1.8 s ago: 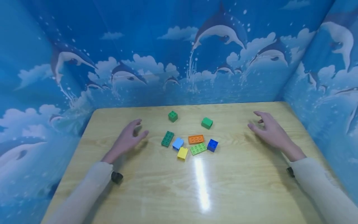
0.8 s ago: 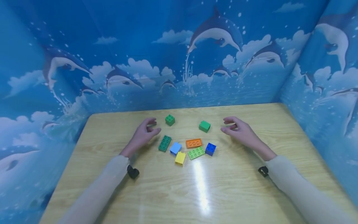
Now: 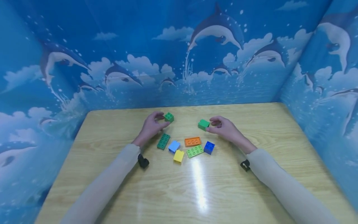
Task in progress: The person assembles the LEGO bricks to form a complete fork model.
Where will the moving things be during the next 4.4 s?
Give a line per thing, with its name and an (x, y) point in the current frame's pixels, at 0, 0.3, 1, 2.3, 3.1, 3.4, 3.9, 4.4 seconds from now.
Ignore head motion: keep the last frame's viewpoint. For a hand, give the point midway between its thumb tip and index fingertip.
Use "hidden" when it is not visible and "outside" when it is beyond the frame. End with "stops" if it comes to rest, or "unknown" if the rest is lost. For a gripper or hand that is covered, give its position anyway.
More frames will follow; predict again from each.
green square brick: (169, 118) (169, 117) (168, 119) (149, 128) (142, 140) (140, 145) (134, 148) (133, 150)
left hand: (166, 118) (168, 118) (167, 119) (147, 128) (139, 139) (138, 144) (133, 148) (132, 150)

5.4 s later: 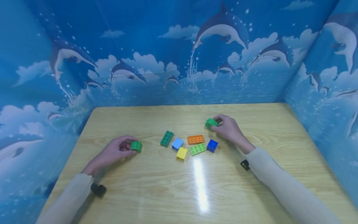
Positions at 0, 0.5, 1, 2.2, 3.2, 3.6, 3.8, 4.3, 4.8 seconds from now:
green square brick: (211, 124) (211, 122) (203, 123) (165, 132) (140, 141) (136, 143) (137, 143) (134, 143) (133, 143)
right hand: (212, 125) (212, 123) (204, 123) (167, 133) (141, 142) (138, 143) (138, 143) (135, 144) (133, 145)

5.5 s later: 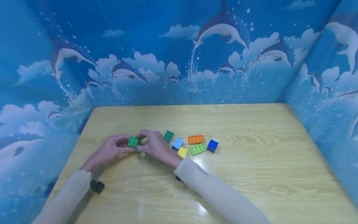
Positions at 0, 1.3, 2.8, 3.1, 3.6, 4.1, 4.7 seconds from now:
left hand: (134, 146) (128, 142) (156, 144) (165, 143) (177, 139) (187, 137) (191, 140)
right hand: (134, 144) (142, 142) (186, 146) (195, 150) (200, 151) (200, 152) (205, 151)

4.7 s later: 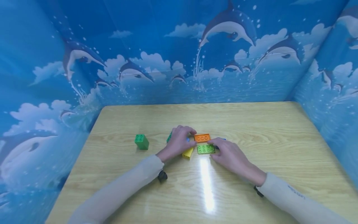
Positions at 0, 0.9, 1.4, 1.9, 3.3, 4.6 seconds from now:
orange flat brick: (202, 138) (201, 137) (199, 133) (192, 138) (183, 164) (182, 167)
lime green flat brick: (206, 149) (207, 153) (207, 154) (208, 155) (210, 160) (211, 164)
left hand: (197, 138) (198, 138) (194, 132) (187, 133) (177, 161) (179, 167)
right hand: (210, 149) (210, 154) (210, 155) (211, 156) (213, 161) (214, 165)

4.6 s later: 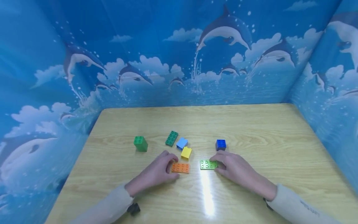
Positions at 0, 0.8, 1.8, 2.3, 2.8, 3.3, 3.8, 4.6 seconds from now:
orange flat brick: (181, 168) (185, 168) (188, 167) stops
right hand: (212, 166) (210, 169) (209, 169) (209, 169) (209, 167) (216, 154) (223, 143) (221, 146)

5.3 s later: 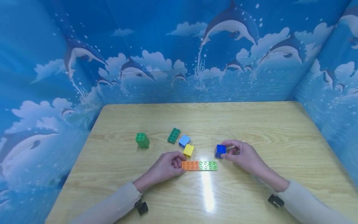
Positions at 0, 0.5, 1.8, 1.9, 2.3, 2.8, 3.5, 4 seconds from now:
dark blue square brick: (220, 151) (219, 155) (214, 163) stops
left hand: (185, 167) (185, 167) (185, 168) (186, 168) (186, 168) (185, 166) (185, 152) (187, 152)
right hand: (222, 151) (220, 155) (216, 165) stops

